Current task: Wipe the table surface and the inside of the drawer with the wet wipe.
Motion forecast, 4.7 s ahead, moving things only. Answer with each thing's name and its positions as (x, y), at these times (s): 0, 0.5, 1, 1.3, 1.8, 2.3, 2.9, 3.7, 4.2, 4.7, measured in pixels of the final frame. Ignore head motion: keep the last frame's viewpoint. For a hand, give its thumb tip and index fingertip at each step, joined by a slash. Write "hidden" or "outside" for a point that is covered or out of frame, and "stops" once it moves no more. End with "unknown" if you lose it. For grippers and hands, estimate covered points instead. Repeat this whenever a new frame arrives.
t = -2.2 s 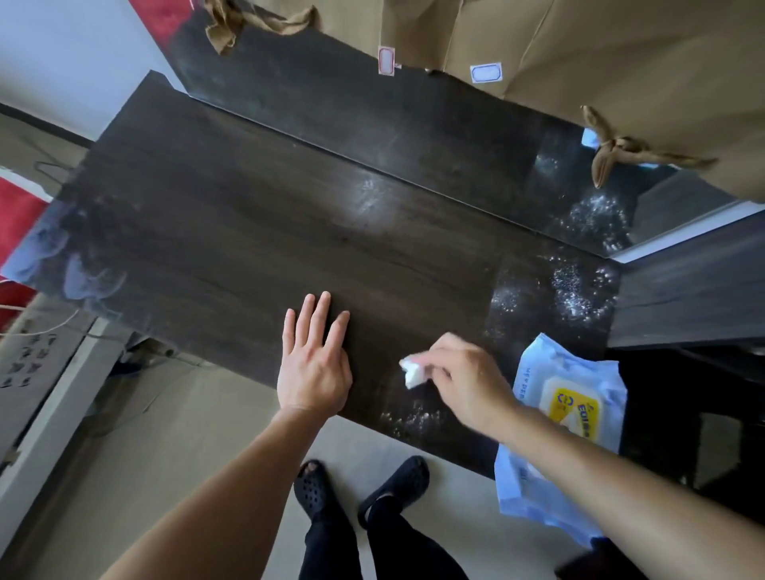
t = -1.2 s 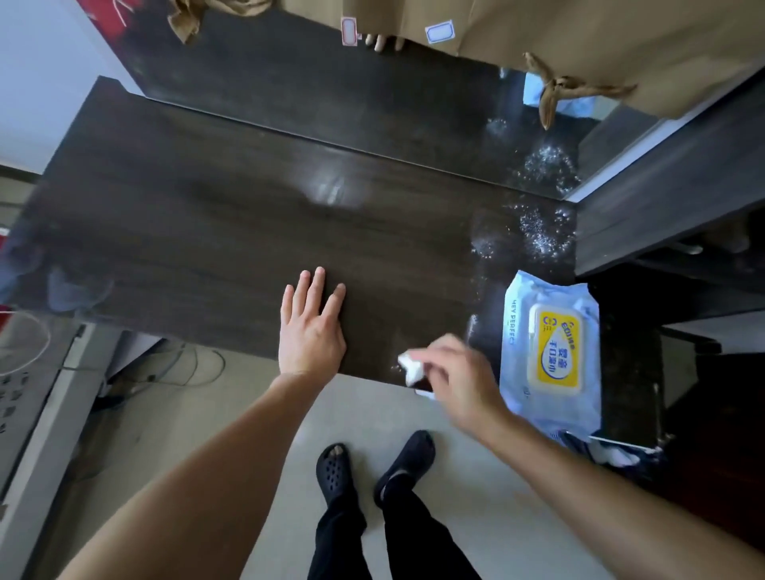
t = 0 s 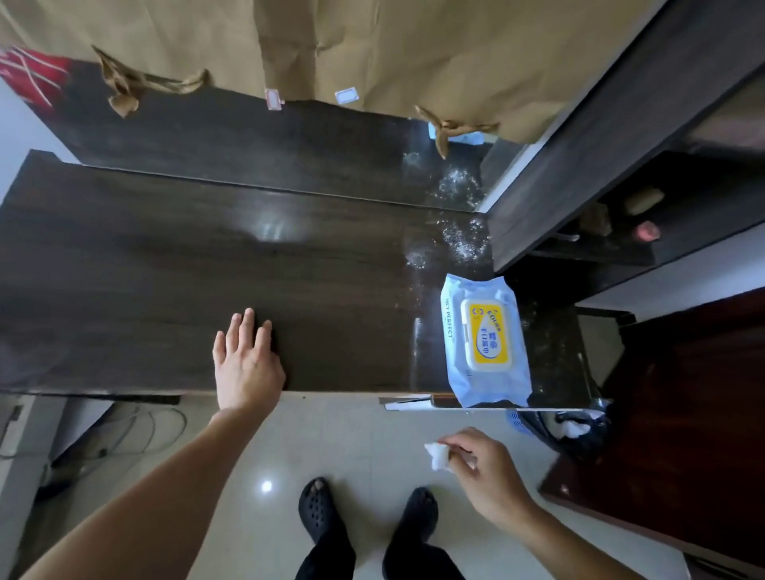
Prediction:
crumpled white wet wipe: (438, 456) (584, 405) (578, 340) (509, 325) (427, 327) (460, 239) (423, 311) (427, 277) (421, 287) (421, 353)
blue wet wipes pack with yellow label: (485, 338) (482, 340) (478, 330) (335, 310) (244, 340) stops
left hand: (265, 356)/(261, 333) (476, 332)/(455, 355) (458, 324)/(465, 335) (315, 330)/(321, 341) (238, 373)/(250, 397) (369, 337)/(365, 330) (346, 342)/(344, 322) stops
right hand: (447, 455)/(432, 454) (587, 398)/(583, 402) (580, 334)/(571, 328) (512, 319)/(502, 311) (428, 319)/(424, 309) (469, 239)/(456, 236) (441, 306)/(423, 311) (445, 272)/(425, 271) (443, 286)/(420, 274) (439, 351)/(417, 346)

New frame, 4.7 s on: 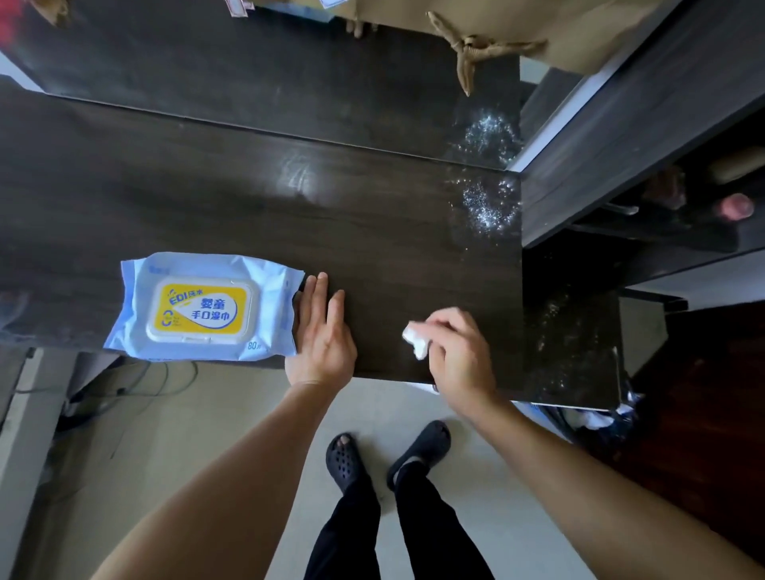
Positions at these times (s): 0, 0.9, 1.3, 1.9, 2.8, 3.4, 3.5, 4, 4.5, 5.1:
crumpled white wet wipe: (416, 341) (453, 177) (450, 184) (446, 187) (479, 202) (503, 198) (505, 172) (494, 312) (472, 247) (451, 338)
left hand: (329, 322)/(334, 298) (367, 313)/(359, 287) stops
right hand: (437, 340)/(412, 333) (473, 175)/(466, 177) (472, 197)/(457, 190) (468, 209)/(449, 181) (501, 225)/(481, 211) (513, 235)/(506, 210) (507, 215)/(504, 197) (500, 324)/(501, 322) (495, 263)/(483, 258) (471, 336)/(454, 337)

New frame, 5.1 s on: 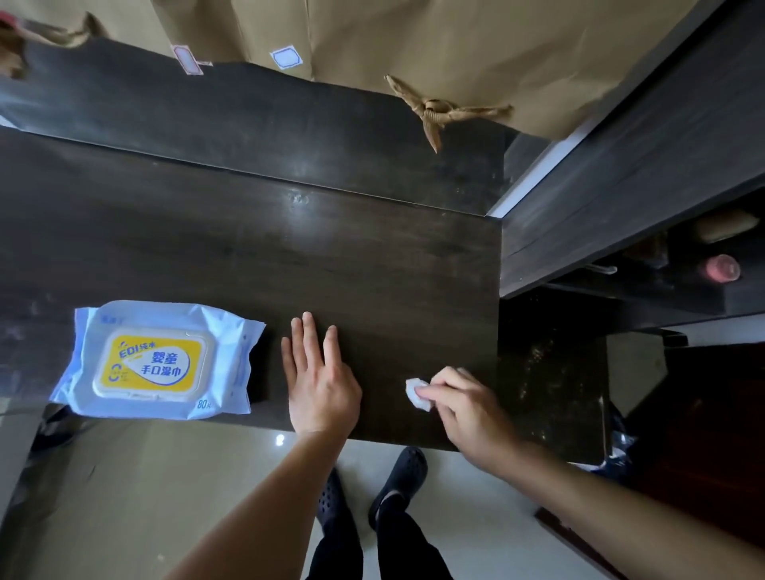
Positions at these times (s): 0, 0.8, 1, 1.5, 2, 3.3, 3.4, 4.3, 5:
crumpled white wet wipe: (418, 393) (385, 276) (436, 221) (473, 331) (510, 505) (603, 439) (610, 384) (577, 416) (575, 394)
left hand: (331, 361)/(326, 333) (329, 362)/(325, 334) (327, 362)/(324, 331) (329, 360)/(325, 332) (338, 372)/(339, 345) (499, 397)/(479, 376) (494, 389)/(480, 367) (488, 388)/(475, 360) (488, 388)/(475, 361)
right hand: (439, 393)/(422, 393) (408, 274)/(386, 284) (455, 228)/(431, 224) (494, 330)/(472, 328) (532, 516)/(504, 496) (623, 447)/(604, 441) (623, 393)/(607, 382) (594, 423)/(580, 424) (596, 405)/(575, 402)

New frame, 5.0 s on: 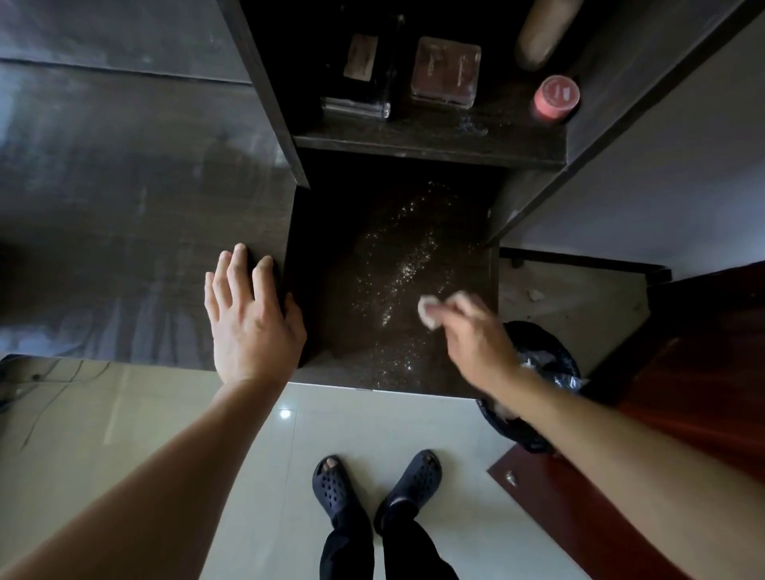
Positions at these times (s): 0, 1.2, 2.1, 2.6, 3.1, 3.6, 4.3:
crumpled white wet wipe: (429, 311) (452, 350) (434, 202) (441, 202) (442, 257) (409, 350) (412, 258)
right hand: (453, 323)/(430, 320) (468, 348)/(450, 346) (437, 206)/(435, 211) (451, 215)/(441, 216) (457, 267)/(439, 259) (429, 351)/(409, 354) (430, 247)/(414, 255)

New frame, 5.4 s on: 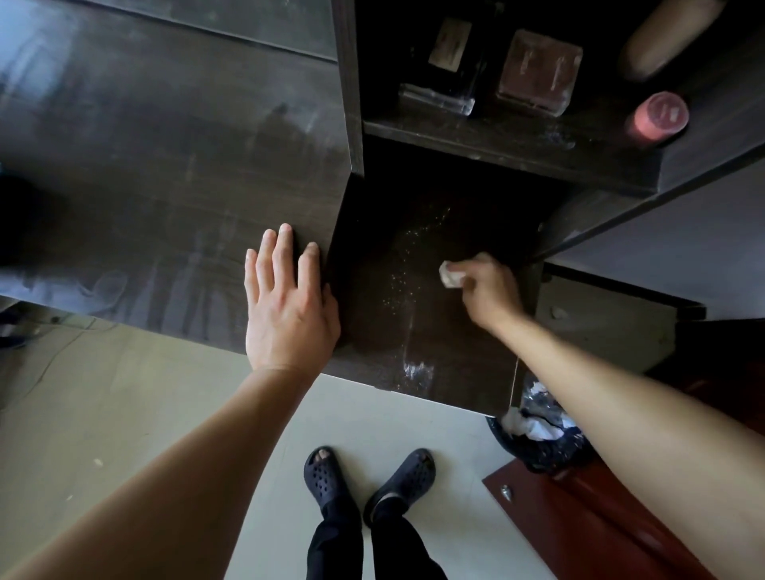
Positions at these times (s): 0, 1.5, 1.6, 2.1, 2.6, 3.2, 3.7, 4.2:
crumpled white wet wipe: (452, 275) (446, 176) (442, 179) (416, 287) (403, 285) (434, 271) (418, 316) (406, 246)
right hand: (469, 285)/(448, 281) (448, 169)/(464, 166) (450, 183)/(449, 170) (429, 291)/(418, 288) (406, 279)/(399, 284) (438, 272)/(431, 270) (426, 323)/(413, 317) (409, 248)/(411, 246)

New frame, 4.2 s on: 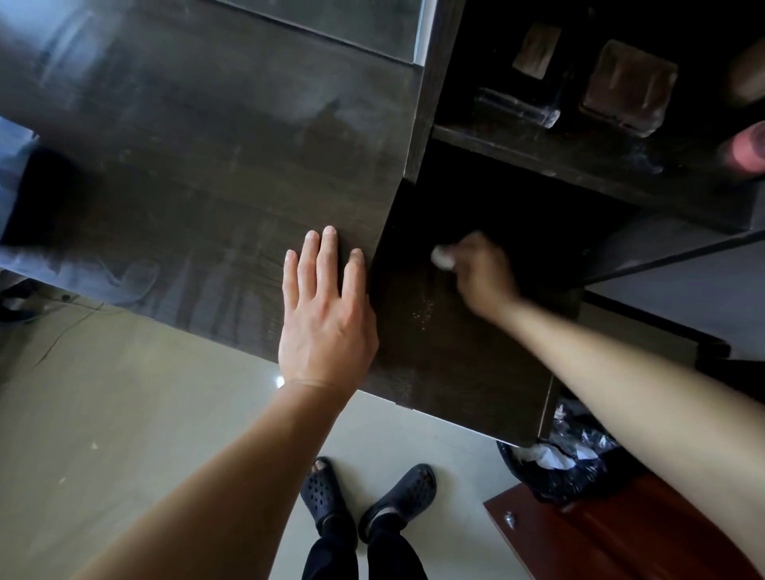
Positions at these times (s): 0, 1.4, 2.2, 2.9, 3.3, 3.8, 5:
crumpled white wet wipe: (443, 257) (401, 375) (388, 297) (394, 292) (369, 337) (334, 399) (301, 384)
left hand: (354, 290)/(345, 252) (347, 286)/(348, 259) (278, 262)/(272, 241) (276, 260)/(272, 240) (277, 260)/(272, 239) (276, 262)/(271, 241) (250, 264)/(270, 238)
right hand: (447, 260)/(448, 257) (404, 376)/(399, 373) (407, 311)/(392, 295) (392, 276)/(397, 279) (383, 334)/(379, 318) (352, 411)/(337, 408) (316, 384)/(317, 369)

